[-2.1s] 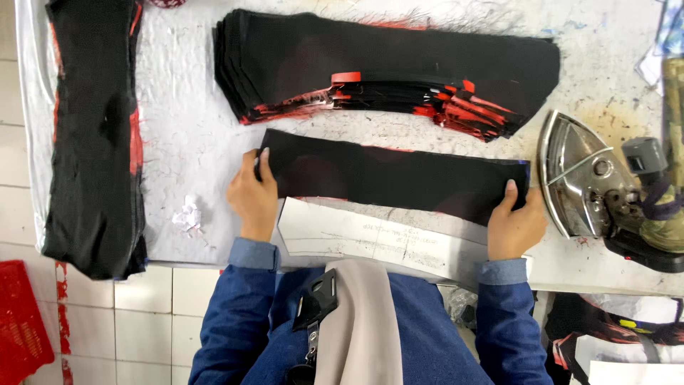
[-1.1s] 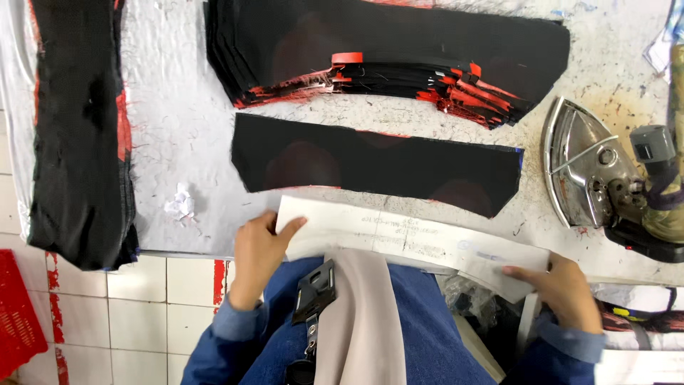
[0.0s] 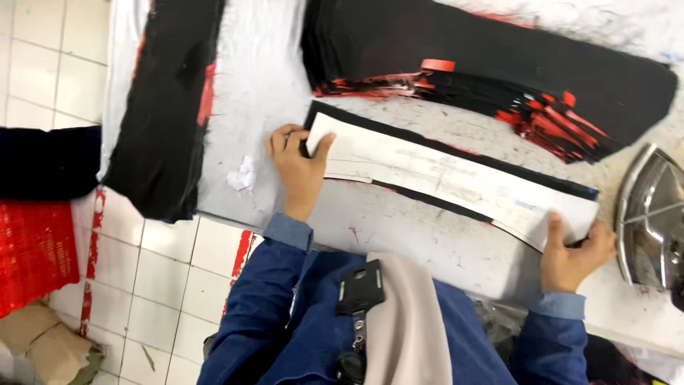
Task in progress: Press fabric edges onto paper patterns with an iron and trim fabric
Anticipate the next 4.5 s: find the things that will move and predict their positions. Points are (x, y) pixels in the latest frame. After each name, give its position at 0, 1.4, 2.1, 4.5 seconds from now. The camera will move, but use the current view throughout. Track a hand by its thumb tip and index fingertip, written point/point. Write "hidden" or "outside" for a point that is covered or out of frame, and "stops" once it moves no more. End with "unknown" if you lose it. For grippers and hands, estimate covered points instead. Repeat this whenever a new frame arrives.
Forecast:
thread snips with black cord: hidden hidden (447, 297) (392, 252)
left hand: (332, 134)/(312, 138) (360, 257)/(367, 253) (361, 260)/(369, 254) (304, 240)/(307, 224)
right hand: (553, 215)/(577, 231) (423, 320)/(417, 302) (404, 319)/(403, 332) (382, 230)/(379, 234)

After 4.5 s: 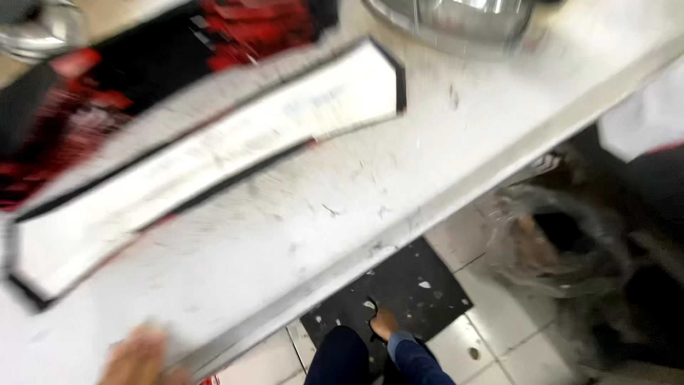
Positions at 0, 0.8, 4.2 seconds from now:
left hand: (181, 372)/(162, 337) (192, 370)/(209, 320) unknown
right hand: (372, 317)/(372, 325) (453, 251)/(452, 260) (451, 126)/(439, 87)

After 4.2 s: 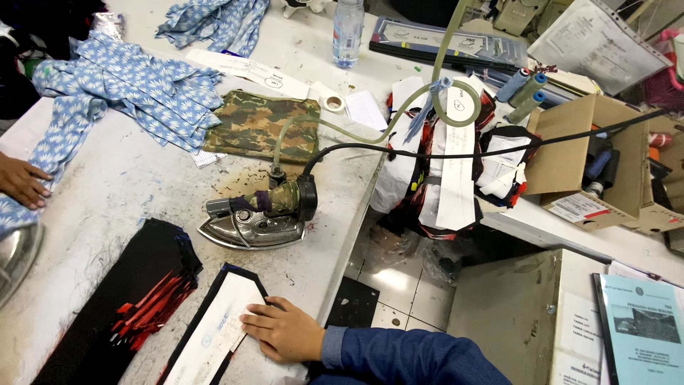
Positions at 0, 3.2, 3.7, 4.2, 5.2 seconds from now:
black fabric piece with red circles: hidden outside (572, 177) outside (282, 323)
right hand: (258, 341)/(243, 327) outside outside/(674, 263) outside (284, 270)/(282, 267)

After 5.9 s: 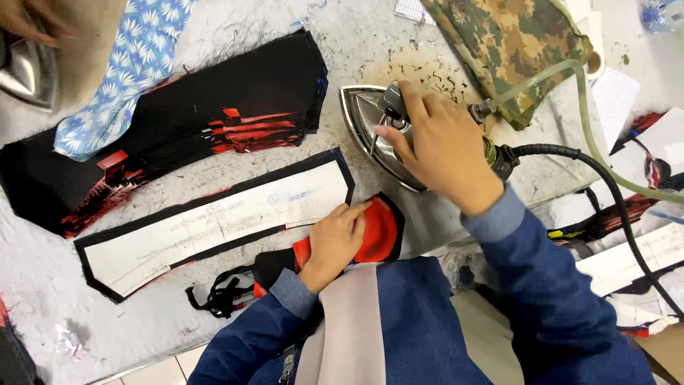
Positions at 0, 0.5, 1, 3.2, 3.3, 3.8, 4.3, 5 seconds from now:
black fabric piece with red circles: (347, 244) (340, 245) (345, 245) (408, 251) (408, 236) (513, 193) (496, 192) (450, 241)
steam iron with camouflage-wrapped handle: (422, 139) (466, 217) (454, 213) (482, 140) stops
left hand: (358, 216)/(368, 207) (345, 215)/(341, 205) (341, 221)/(336, 213) (351, 240)/(331, 244) (417, 214)/(405, 215) (343, 151)/(335, 154) (334, 136)/(329, 142) (344, 211)/(321, 199)
right hand: (382, 124)/(407, 88) (417, 212)/(426, 196) (411, 227)/(419, 202) (621, 293)/(597, 279) (637, 276)/(624, 261) (655, 201)/(655, 200) (638, 206)/(631, 205) (528, 249)/(534, 254)

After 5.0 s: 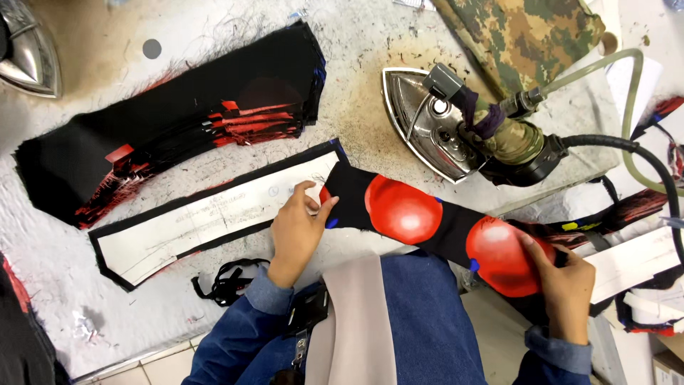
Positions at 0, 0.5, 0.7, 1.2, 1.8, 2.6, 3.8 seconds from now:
black fabric piece with red circles: (444, 228) (443, 227) (441, 226) (465, 218) (425, 228) (387, 221) (397, 225)
steam iron with camouflage-wrapped handle: (468, 128) (468, 128) (468, 128) (468, 128) (468, 128) (454, 171) (444, 107)
left hand: (335, 199)/(314, 187) (335, 204)/(326, 202) (333, 203)/(324, 212) (320, 189)/(326, 188) (329, 199)/(357, 196) (319, 190)/(325, 182) (360, 210)/(351, 213)
right hand: (526, 237)/(535, 242) (547, 243)/(545, 271) (550, 239)/(544, 262) (632, 260)/(594, 261) (538, 233)/(530, 240) (419, 195)/(426, 173) (402, 172)/(417, 146)

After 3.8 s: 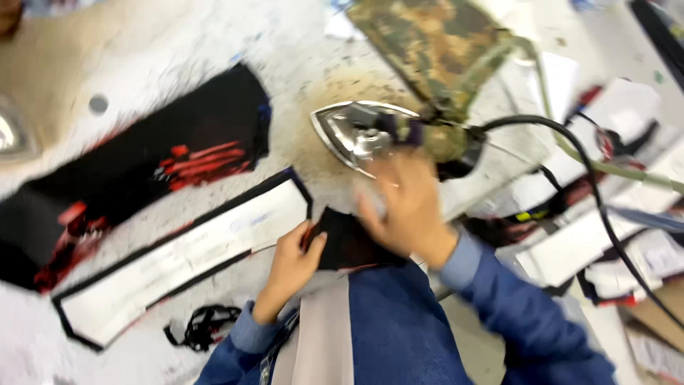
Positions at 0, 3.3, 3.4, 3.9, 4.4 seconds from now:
thread snips with black cord: (205, 327) (224, 307) (238, 304) (244, 304) (244, 304)
left hand: (323, 235)/(315, 238) (224, 330)/(235, 342) (202, 325)/(212, 336) (109, 340)/(103, 329) (136, 315)/(127, 310)

